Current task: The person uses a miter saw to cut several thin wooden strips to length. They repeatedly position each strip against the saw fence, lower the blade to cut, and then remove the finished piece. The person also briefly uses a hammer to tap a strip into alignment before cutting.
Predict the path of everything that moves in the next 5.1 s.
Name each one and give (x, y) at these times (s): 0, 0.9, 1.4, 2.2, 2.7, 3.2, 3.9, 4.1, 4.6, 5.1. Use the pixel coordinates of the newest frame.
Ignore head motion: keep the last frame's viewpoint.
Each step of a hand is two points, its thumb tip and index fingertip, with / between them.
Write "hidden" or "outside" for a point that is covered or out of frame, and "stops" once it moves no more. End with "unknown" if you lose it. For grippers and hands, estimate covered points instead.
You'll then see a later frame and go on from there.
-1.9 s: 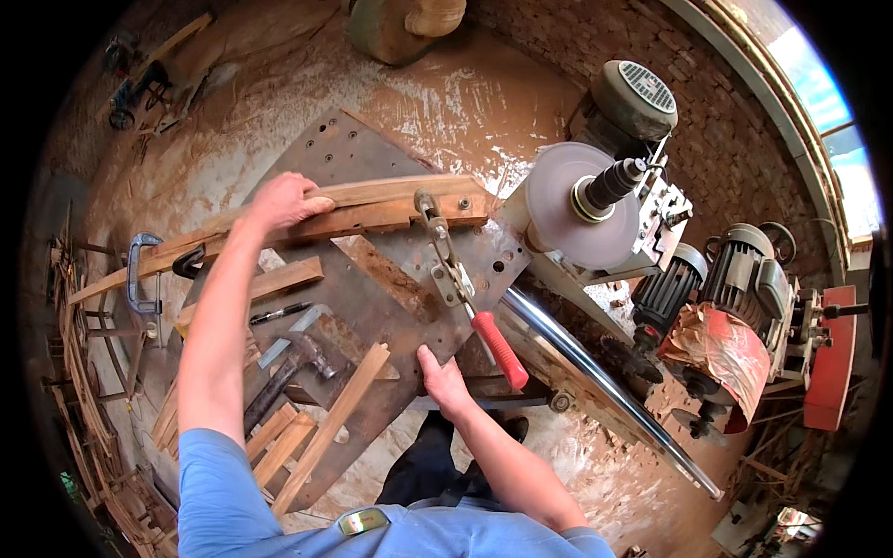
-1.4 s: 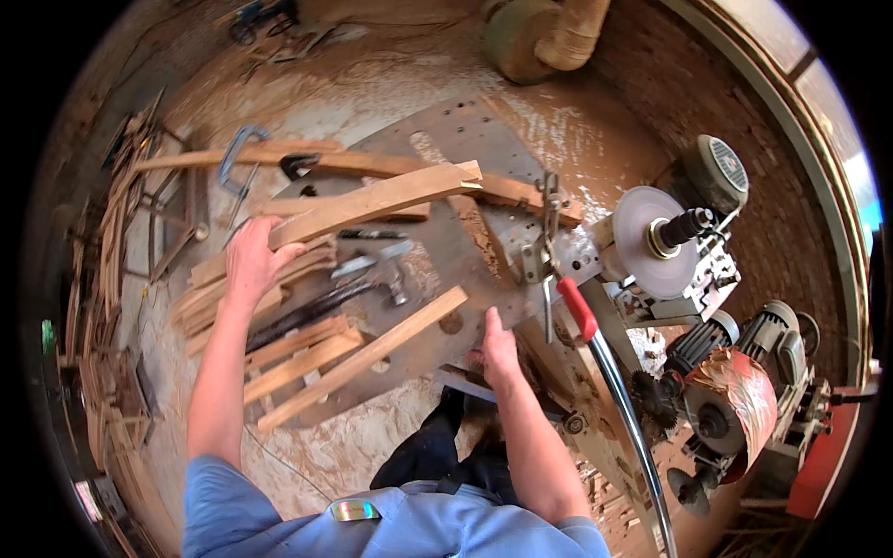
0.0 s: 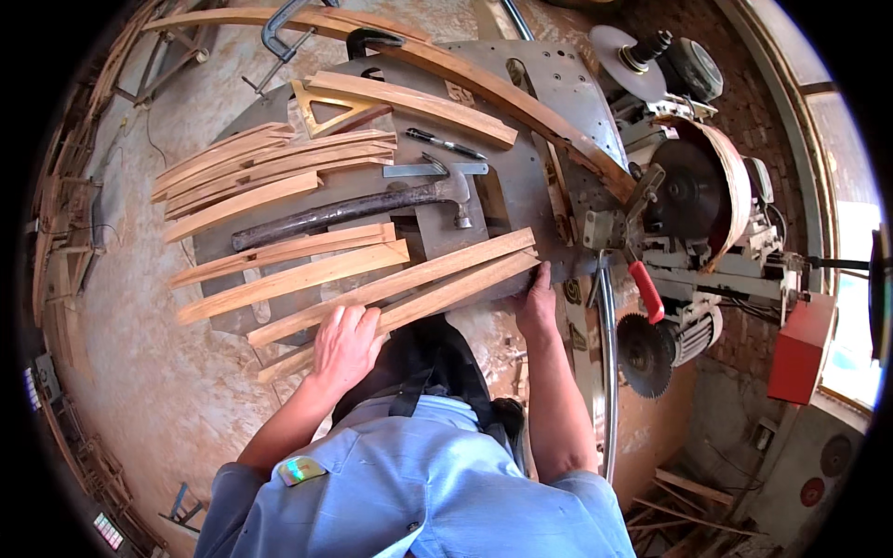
long wooden strip with notched end: (405, 311) (382, 315) stops
slightly curved wooden strip with mortise: (283, 251) (283, 251) (283, 251) (269, 253) (212, 112) (231, 174) (356, 176) (357, 186) (351, 114) (400, 106)
sliding metal saw table with clamped fence: (426, 188) (402, 193) (402, 189) (395, 187) (397, 180) (393, 186) (393, 186) (393, 186) (419, 207) (456, 225)
left hand: (382, 339)/(379, 315) (382, 336)/(368, 286) (210, 306)/(196, 280) (209, 291)/(204, 266) (124, 250)/(132, 239) (148, 142)/(184, 133) (469, 247)/(500, 218) (426, 193)/(458, 166) (375, 81)/(414, 61) (438, 104)/(483, 79)
right hand: (550, 262)/(526, 262) (567, 271)/(545, 261) (568, 268)/(545, 260) (577, 267)/(555, 259) (578, 266)/(550, 262) (402, 400)/(441, 304) (528, 333)/(560, 284) (535, 322)/(582, 276) (575, 297)/(544, 286) (558, 308)/(536, 299)

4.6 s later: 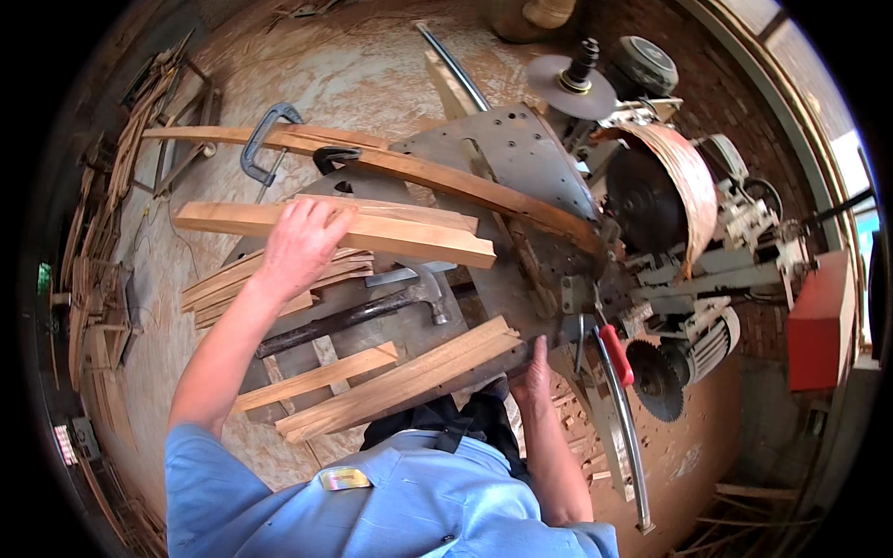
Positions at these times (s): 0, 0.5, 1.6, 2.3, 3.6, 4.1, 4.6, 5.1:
slightly curved wooden strip with mortise: (335, 229) (390, 224) (550, 252) (538, 254) (525, 218) (508, 188) (502, 169) (479, 138)
sliding metal saw table with clamped fence: (412, 279) (447, 286) (441, 322) (472, 326) (457, 306) (446, 282) (446, 258) (428, 229)
left hand: (330, 233)/(349, 211) (376, 236)/(399, 209) (583, 280)/(583, 258) (571, 262)/(565, 251) (532, 250)/(547, 210) (517, 222)/(533, 184) (508, 196)/(523, 163) (484, 165)/(498, 133)
right hand: (543, 335)/(520, 328) (532, 346)/(516, 339) (564, 406)/(543, 396) (548, 408)/(535, 397) (526, 367)/(519, 362) (515, 339)/(503, 339) (512, 306)/(505, 306) (485, 270)/(493, 278)

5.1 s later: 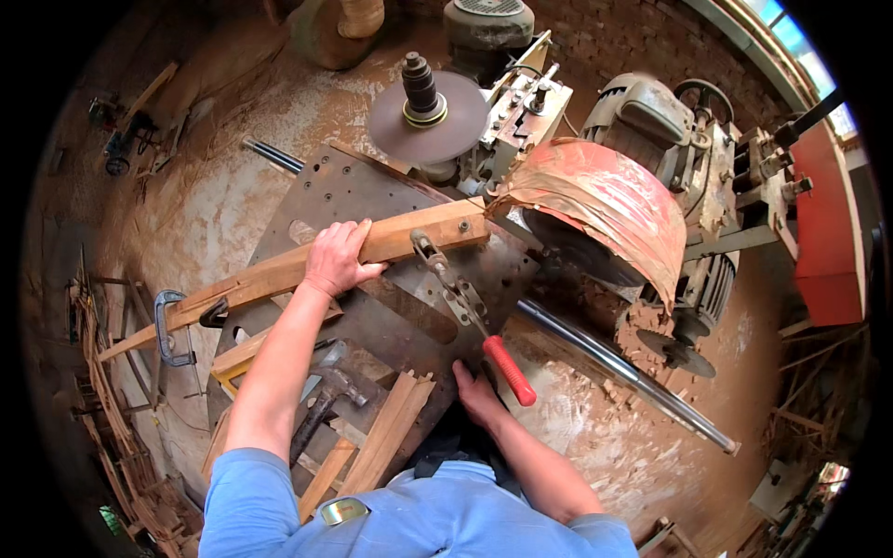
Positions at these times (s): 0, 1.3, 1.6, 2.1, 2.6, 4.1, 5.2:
slightly curved wooden strip with mortise: (352, 234) (282, 188) (279, 183) (216, 199) (196, 353) (366, 530) (371, 543)
slightly curved pale wooden strip: (324, 478) (324, 478) (324, 478) (324, 478) (324, 478) (324, 478) (397, 547)
sliding metal saw table with clamped fence: (370, 328) (319, 286) (310, 278) (309, 272) (287, 267) (405, 337) (391, 372)
left hand: (379, 264)/(368, 220) (295, 203)/(290, 172) (266, 180)/(257, 188) (199, 226)/(190, 218) (200, 413)/(182, 405) outside outside/(357, 557)
right hand: (454, 361)/(463, 349) (364, 294)/(372, 299) (348, 282)/(362, 290) (349, 269)/(358, 282) (355, 260)/(348, 274) (562, 386)/(544, 379) (412, 538)/(406, 530)

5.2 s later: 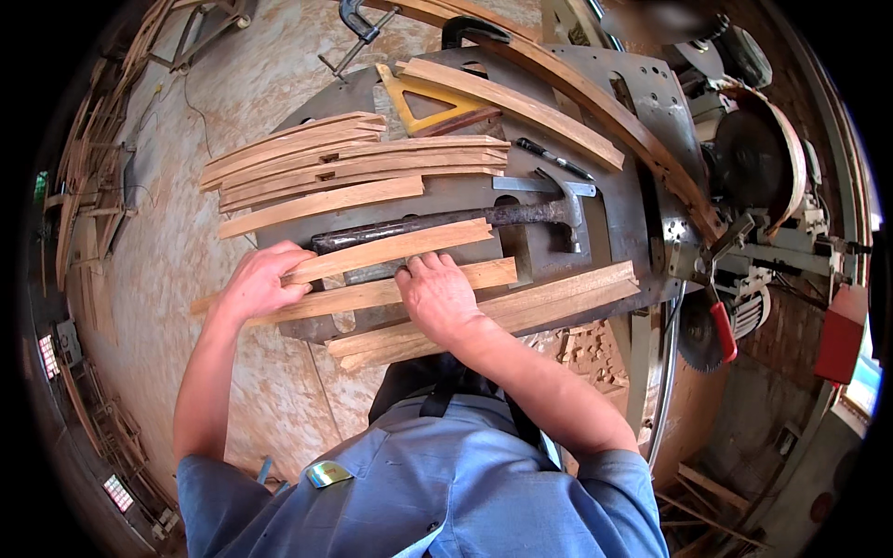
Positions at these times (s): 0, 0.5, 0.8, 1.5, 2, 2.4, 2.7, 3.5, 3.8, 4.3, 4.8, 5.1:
slightly curved wooden strip with mortise: (349, 259) (374, 262) (392, 269) stops
slightly curved pale wooden strip: (370, 294) (393, 327) (395, 307) (434, 219) (490, 195) (480, 80) (518, 80) (601, 166) (597, 166) (586, 152) (579, 144) (571, 138)
sliding metal saw table with clamped fence: (481, 188) (481, 188) (481, 188) (481, 188) (481, 188) (481, 188) (501, 199) (487, 210) (500, 209) (506, 215) (500, 206) (496, 205)
left hand: (302, 289)/(311, 259) (326, 287)/(330, 261) (333, 306)/(334, 249) (537, 262)/(559, 253) (611, 248)/(634, 240) (577, 84)/(605, 73) (608, 97)/(625, 86) (666, 184)/(660, 167) (660, 175)/(652, 161) (659, 197)/(672, 163) (642, 190)/(663, 155) (639, 176)/(658, 143)
right hand: (409, 293)/(409, 280) (414, 337)/(414, 320) (435, 323)/(441, 307) (623, 337)/(641, 304) (643, 332)/(660, 305) (620, 317)/(605, 315) (620, 290)/(603, 279) (637, 313)/(614, 301) (633, 313)/(611, 300) (621, 308)/(607, 296) (616, 299)/(604, 290) (611, 283)/(599, 278)

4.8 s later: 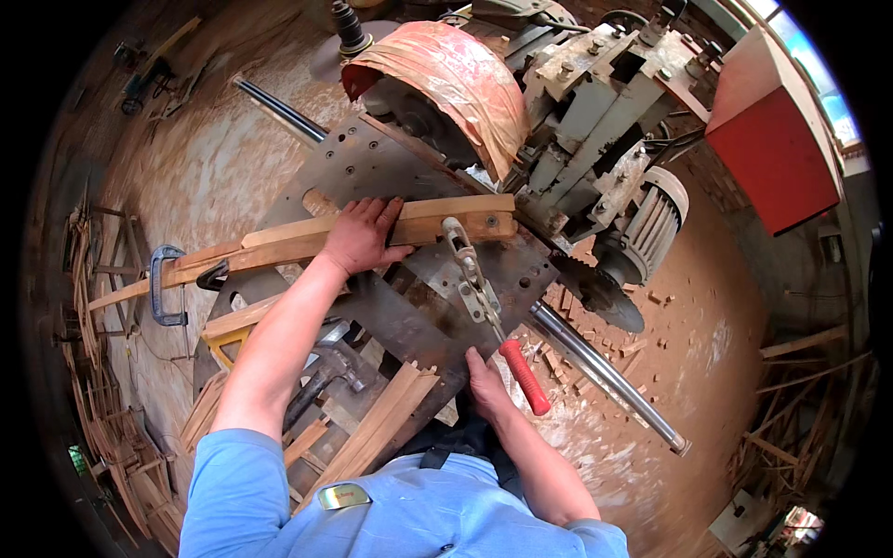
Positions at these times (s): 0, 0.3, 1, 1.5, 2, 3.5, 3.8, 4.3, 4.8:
slightly curved pale wooden strip: (377, 213) (371, 208) (334, 177) (313, 158) (286, 135) (212, 133) (170, 205) (161, 310) (188, 335)
sliding metal saw table with clamped fence: (370, 307) (368, 306) (339, 275) (317, 253) (282, 220) (251, 186) (228, 196) (221, 231) (235, 260)
left hand: (405, 249)/(397, 197) (394, 238)/(388, 187) (350, 203)/(349, 157) (323, 179)/(321, 138) (290, 153)/(289, 118) (197, 144)/(186, 142) (157, 227)/(142, 226) (153, 335)/(142, 327) (178, 363)/(169, 347)
right hand: (467, 349)/(462, 340) (455, 337)/(451, 332) (411, 297)/(411, 292) (380, 270)/(386, 269) (328, 221)/(335, 224) (311, 180)/(309, 196) (309, 168)/(305, 184) (324, 169)/(321, 180) (363, 203)/(361, 212)

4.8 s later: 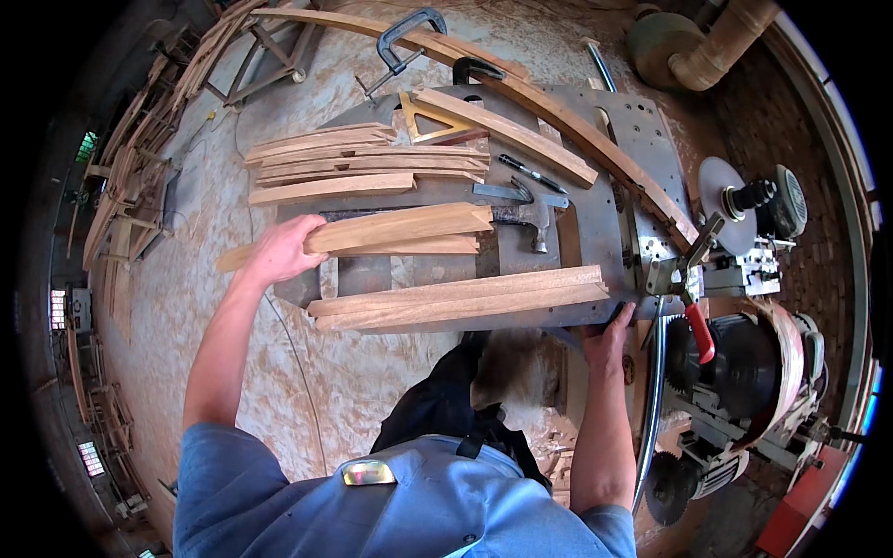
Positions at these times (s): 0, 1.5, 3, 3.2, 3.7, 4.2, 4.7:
slightly curved pale wooden strip: (356, 232) outside stops
shorter arched wooden strip: (512, 131) (512, 131) (464, 273) (473, 270) (467, 284) (401, 329) (487, 295)
sliding metal saw table with clamped fence: (479, 209) (491, 392) (567, 412) (575, 407) stops
left hand: (321, 257)/(320, 225) (334, 422)/(328, 401) (427, 357)/(453, 328) (438, 357)/(458, 335) (431, 378)/(442, 364) (379, 413)/(385, 391) (497, 376)/(512, 351)
right hand: (632, 302)/(614, 292) (608, 444)/(595, 423) (572, 419)/(560, 402) (559, 448)/(554, 434) (772, 533)/(771, 529) (788, 498)/(784, 499) (749, 539)/(757, 534)

